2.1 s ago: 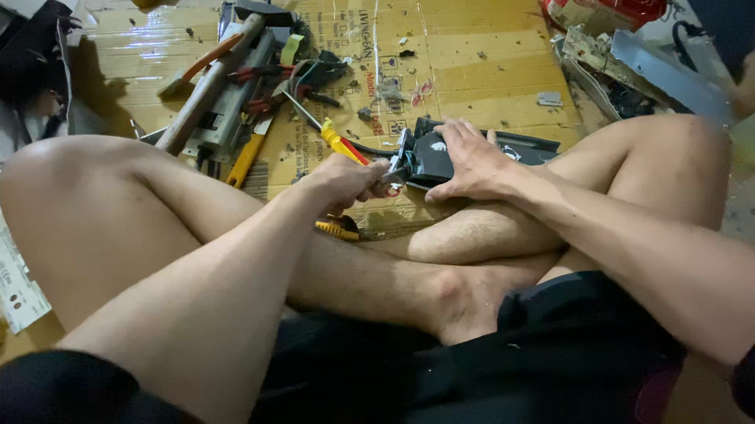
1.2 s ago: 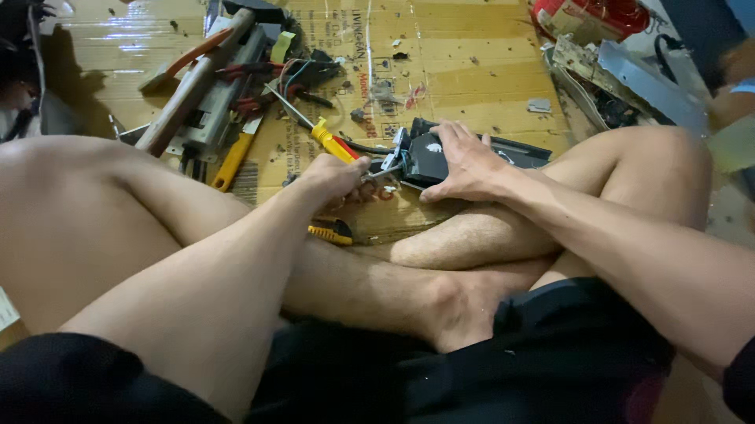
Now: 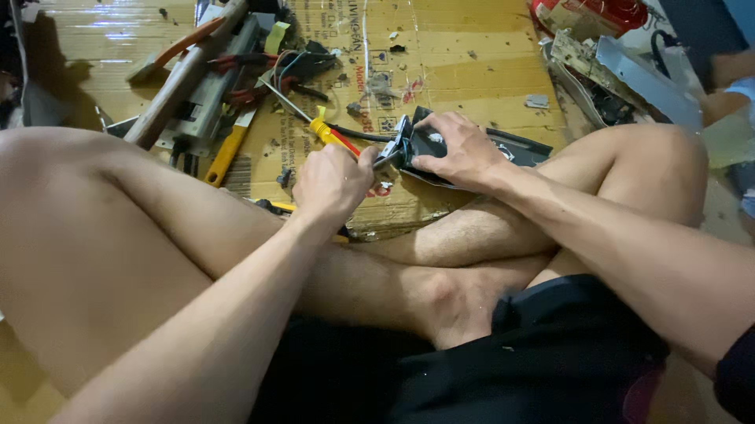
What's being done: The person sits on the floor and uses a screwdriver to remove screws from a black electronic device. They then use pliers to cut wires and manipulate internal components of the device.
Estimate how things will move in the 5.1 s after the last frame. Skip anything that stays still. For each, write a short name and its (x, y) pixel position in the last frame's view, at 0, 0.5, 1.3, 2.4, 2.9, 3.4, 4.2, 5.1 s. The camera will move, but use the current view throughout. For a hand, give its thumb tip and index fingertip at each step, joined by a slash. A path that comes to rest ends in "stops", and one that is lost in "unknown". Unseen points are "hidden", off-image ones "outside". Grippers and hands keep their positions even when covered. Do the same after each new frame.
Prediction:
black electronic device with cable: (472, 151) (471, 154) (477, 155) (489, 149) (487, 148) (493, 149) (516, 150) (470, 144)
small screwdriver with amber handle: (375, 165) (375, 163) (379, 162) (370, 166) (371, 168) (387, 161) (410, 151) hidden
left hand: (375, 155)/(358, 182) (373, 151)/(354, 177) (372, 166)/(358, 173) (370, 154)/(361, 184) (375, 153)/(367, 181) (399, 145)/(389, 158) (419, 127)/(402, 132) (540, 61)/(520, 69)
right hand: (415, 162)/(416, 129) (413, 161)/(416, 130) (410, 169)/(412, 138) (410, 168)/(412, 134) (410, 169)/(413, 134) (410, 167)/(415, 138) (420, 168)/(416, 132) (477, 154)/(481, 142)

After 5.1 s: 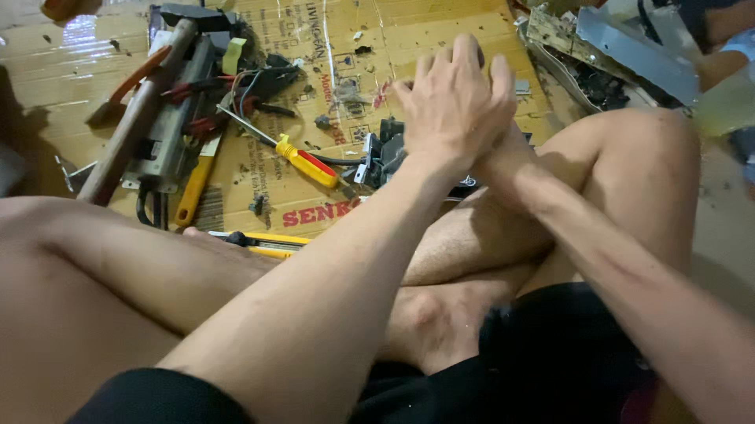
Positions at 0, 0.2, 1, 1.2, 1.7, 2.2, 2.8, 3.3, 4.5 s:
black electronic device with cable: (407, 159) (407, 159) (407, 159) (407, 159) (407, 159) (407, 159) (441, 166) (456, 165) (434, 166)
small screwdriver with amber handle: hidden hidden (422, 143) (412, 148) (416, 157) (314, 193) hidden hidden hidden
left hand: (499, 62)/(481, 70) (483, 58)/(482, 77) (345, 162)/(351, 174) (349, 160)/(352, 173) (341, 168)/(349, 182) (317, 169)/(319, 176) (342, 208)/(339, 208) (377, 164)/(362, 183) (376, 199)/(360, 192)
right hand: (456, 155)/(459, 141) (469, 126)/(433, 127) (434, 133)/(440, 119) (422, 144)/(425, 129) (425, 137)/(433, 137) (316, 234)/(321, 174) (389, 208)/(415, 123) (390, 204)/(416, 122) (396, 191)/(411, 128)

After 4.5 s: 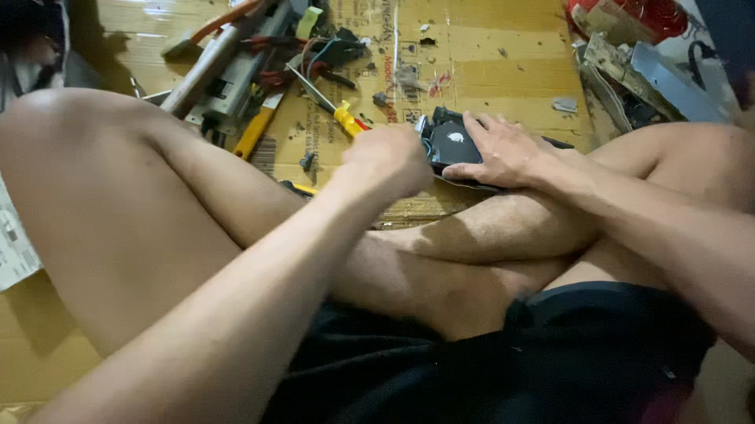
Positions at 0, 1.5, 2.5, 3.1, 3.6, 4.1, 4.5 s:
black electronic device with cable: (486, 148) (492, 142) (503, 152) (502, 141) (506, 143) (509, 148) (514, 128)
small screwdriver with amber handle: hidden hidden (352, 167) (266, 168) stops
red and black cutting pliers: (271, 42) (271, 42) (271, 42) (252, 24) (232, 4) outside (385, 155)
left hand: (426, 169)/(408, 163) (430, 163)/(420, 171) (339, 141)/(337, 135) (321, 84)/(290, 24) (240, 23)/outside outside (372, 169)/(357, 170)
right hand: (441, 169)/(464, 115) (447, 163)/(467, 106) (436, 185)/(460, 109) (438, 175)/(465, 100) (426, 172)/(425, 124) (411, 164)/(448, 98) (447, 152)/(476, 81)

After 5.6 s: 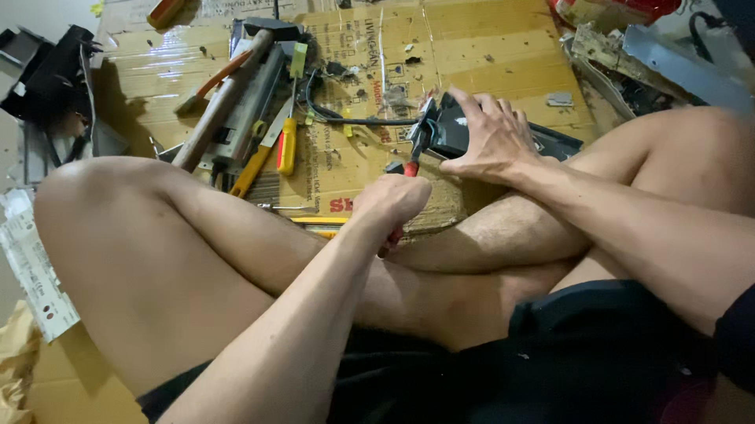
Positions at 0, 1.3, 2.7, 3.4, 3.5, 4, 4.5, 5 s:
black electronic device with cable: (498, 135) (487, 162) (489, 159) (490, 142) (490, 143) (493, 139) (494, 135) (498, 131)
red and black cutting pliers: (410, 171) (354, 165) (357, 148) (303, 138) (303, 138) (295, 129) (354, 160) (383, 158)
left hand: (417, 184)/(412, 215) (361, 194)/(361, 194) (352, 161)/(338, 161) (303, 180)/(290, 174) (308, 180)/(294, 176) (288, 157)/(270, 139) (362, 184)/(360, 188) (394, 176)/(391, 183)
right hand: (434, 166)/(453, 91) (441, 202)/(424, 107) (442, 205)/(419, 118) (431, 177)/(445, 89) (430, 176)/(445, 91) (435, 168)/(456, 82) (438, 168)/(456, 80) (441, 164)/(461, 75)

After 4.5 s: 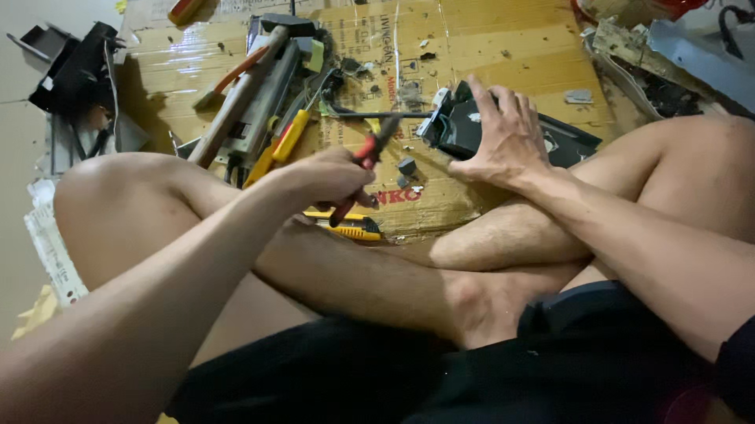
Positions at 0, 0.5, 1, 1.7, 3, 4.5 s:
black electronic device with cable: (510, 132) (516, 124) (516, 127) (517, 128) (494, 107) (494, 107)
red and black cutting pliers: (367, 157) (396, 154) (407, 140) (403, 141) (405, 142) (417, 168)
left hand: (374, 180)/(372, 185) (407, 173)/(404, 180) (415, 157)/(412, 171) (407, 158)/(385, 150) (393, 156)/(381, 142) (434, 181)/(439, 182)
right hand: (451, 165)/(471, 76) (455, 161)/(477, 70) (457, 163)/(473, 77) (458, 166)/(478, 79) (403, 201)/(391, 207) (487, 158)/(477, 194)

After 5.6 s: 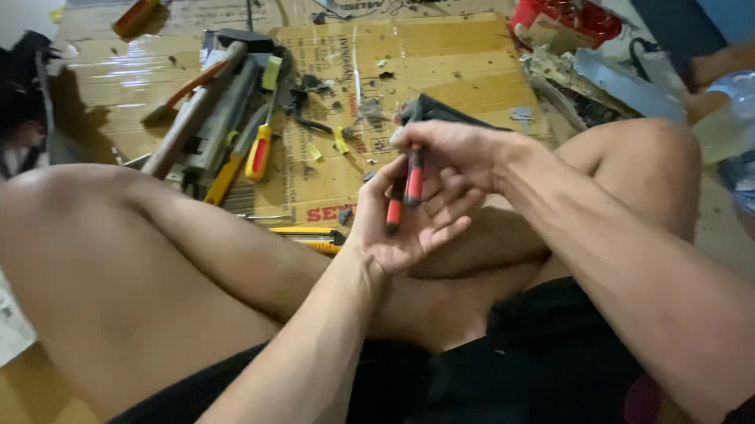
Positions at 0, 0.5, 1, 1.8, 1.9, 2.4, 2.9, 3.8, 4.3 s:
black electronic device with cable: (460, 120) (460, 120) (460, 120) (460, 120) (460, 120) (460, 120) (441, 175) (467, 153) (483, 144)
red and black cutting pliers: (408, 171) (412, 174) (413, 174) (399, 229) (403, 226) (419, 212) (378, 193) (342, 183) (355, 175)
left hand: (402, 157)/(447, 170) (433, 142)/(440, 149) (433, 172)/(439, 187) (408, 202)/(414, 211) (403, 197)/(408, 205) (432, 207)/(429, 220) (374, 224)/(374, 215) (360, 194)/(354, 190) (369, 185)/(365, 188)
right hand: (392, 149)/(399, 174) (410, 129)/(423, 148) (400, 145)/(427, 174) (389, 152)/(386, 169) (389, 146)/(387, 165) (403, 186)/(398, 198) (414, 160)/(427, 177) (408, 157)/(448, 139) (410, 157)/(448, 140)

